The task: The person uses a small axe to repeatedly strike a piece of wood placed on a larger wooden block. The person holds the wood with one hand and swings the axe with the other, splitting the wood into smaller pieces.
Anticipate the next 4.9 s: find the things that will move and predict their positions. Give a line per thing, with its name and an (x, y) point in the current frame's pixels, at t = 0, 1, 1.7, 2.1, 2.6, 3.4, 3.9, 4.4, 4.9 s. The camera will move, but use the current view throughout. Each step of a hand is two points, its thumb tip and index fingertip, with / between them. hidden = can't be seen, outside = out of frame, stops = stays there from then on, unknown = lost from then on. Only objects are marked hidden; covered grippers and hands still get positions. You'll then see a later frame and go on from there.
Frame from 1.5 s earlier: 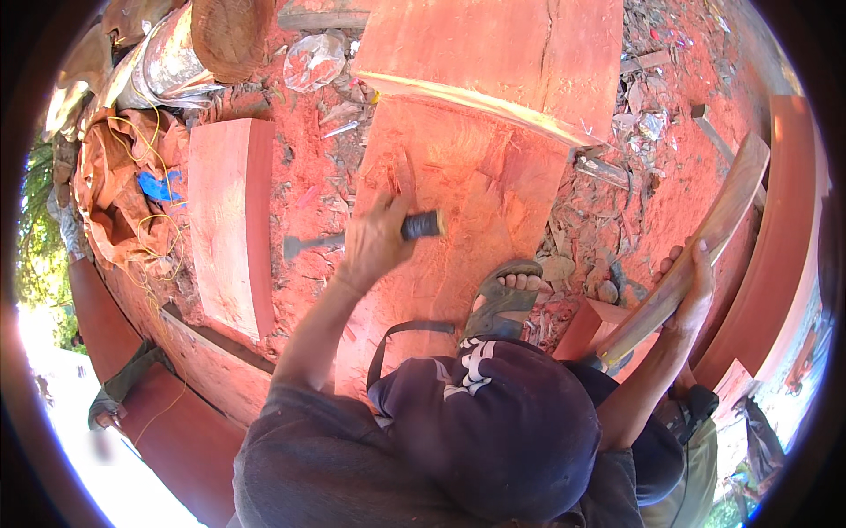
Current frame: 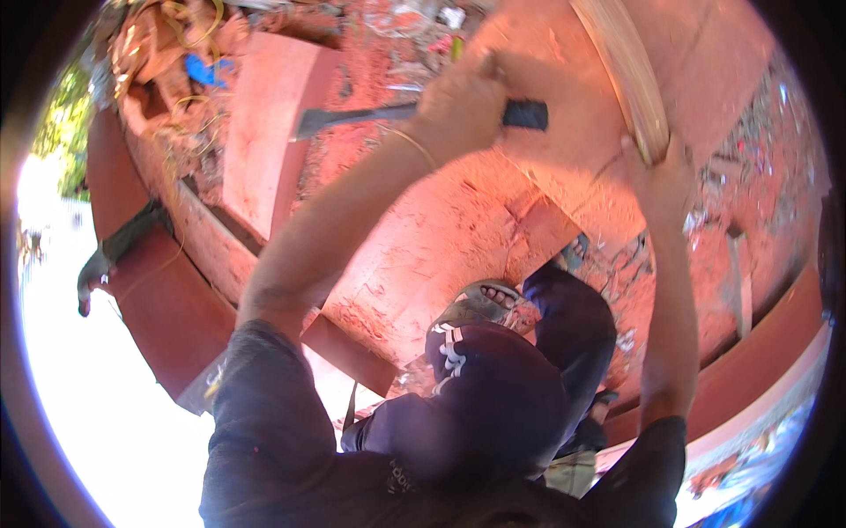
metal chisel with black handle: (416, 112) (450, 141) (173, 143) (211, 215) (221, 343) (288, 462) (302, 491) (293, 463) (224, 233)
long wooden mallet club: (625, 66) (669, 141) (197, 80) (230, 186) (271, 309) (341, 386) (333, 417) (284, 416) (221, 153)
left hand: (489, 110)/(492, 77) (508, 148)/(508, 128) (168, 116)/(191, 115) (189, 205)/(211, 188) (213, 325)/(230, 314) (274, 414)/(285, 401) (279, 444)/(288, 432) (238, 477)/(250, 458) (139, 205)/(155, 209)
right hand: (625, 140)/(664, 131) (662, 177)/(686, 160) (198, 96)/(218, 63) (177, 27)/(157, 32) unknown

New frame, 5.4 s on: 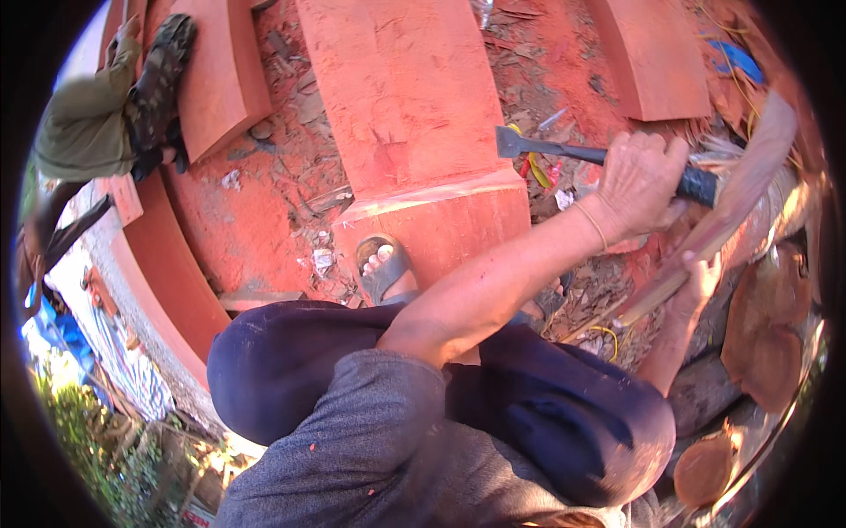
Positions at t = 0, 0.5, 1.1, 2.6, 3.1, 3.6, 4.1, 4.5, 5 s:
metal chisel with black handle: (604, 158) (565, 47) (575, 146) (582, 151) (585, 155) (581, 146) (580, 147) (583, 142) (580, 140)
long wooden mallet club: (724, 218) (695, 256) (800, 218) (708, 167) (708, 186) (726, 195) (758, 214) (743, 202) (688, 165)
left hand: (681, 194)/(671, 162) (731, 43)/(730, 14) (641, 161)/(639, 139) (632, 156)/(635, 140) (639, 164)/(632, 150) (633, 153)/(623, 137) (631, 155)/(626, 138) (635, 148)/(622, 132) (626, 141)/(618, 127)
right hand: (691, 246)/(697, 220) (674, 279)/(661, 256) (784, 243)/(776, 236) (713, 177)/(690, 172) (711, 203)/(688, 196) (728, 205)/(707, 195) (771, 214)/(751, 192) (751, 206)/(731, 186) (668, 191)/(669, 195)

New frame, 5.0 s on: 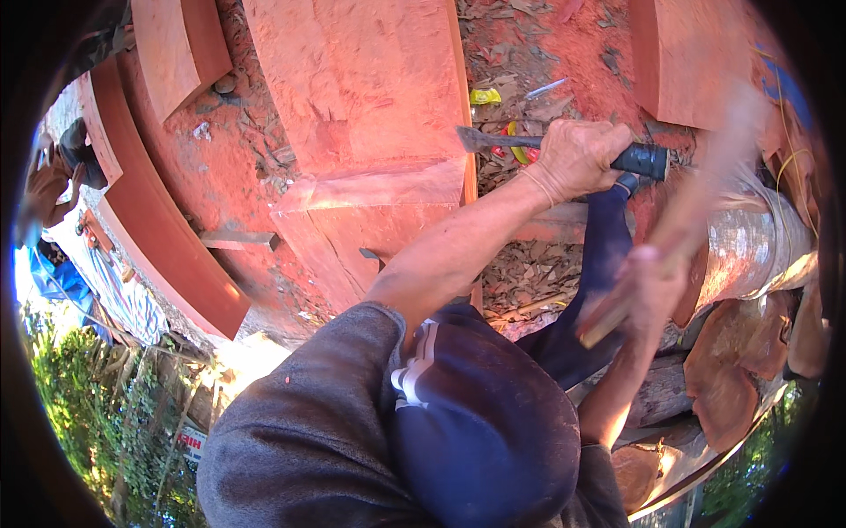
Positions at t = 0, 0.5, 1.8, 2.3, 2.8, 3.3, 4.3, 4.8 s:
metal chisel with black handle: (558, 147) (552, 149) (560, 122) (562, 127) (559, 118) (558, 110) (552, 107) (549, 109)
long wooden mallet club: (687, 218) (760, 251) (742, 194) (745, 214) (737, 177) (716, 145) (711, 160) (695, 137)
left hand: (618, 161)/(611, 144) (613, 160)/(604, 145) (630, 123)/(615, 117) (630, 134)/(615, 126) (646, 131)/(628, 118) (633, 109)/(634, 103) (614, 104)/(616, 96) (614, 105)/(614, 99)
right hand: (648, 243)/(652, 238) (799, 245)/(783, 199) (735, 214)/(734, 156) (737, 230)/(739, 177) (722, 191)/(717, 146) (704, 156)/(691, 134) (711, 160)/(699, 136) (681, 167)/(675, 142)

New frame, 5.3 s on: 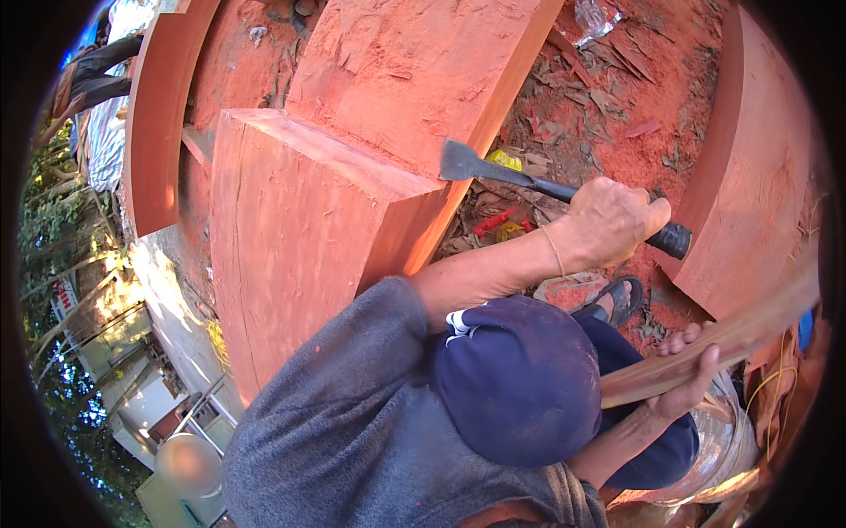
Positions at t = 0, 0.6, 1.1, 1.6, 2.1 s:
metal chisel with black handle: (566, 194) (572, 208) (567, 202) (560, 205) (555, 208)
long wooden mallet club: (720, 343) (733, 332) (724, 334) (720, 335) (727, 366)
left hand: (636, 227)/(645, 215) (649, 254)/(650, 241) (639, 242)/(642, 230) (624, 246)/(626, 238) (622, 252)/(623, 244)
right hand: (717, 351)/(704, 327) (713, 348)/(707, 323) (698, 346)/(694, 321) (668, 332)/(666, 320) (705, 379)/(704, 341)

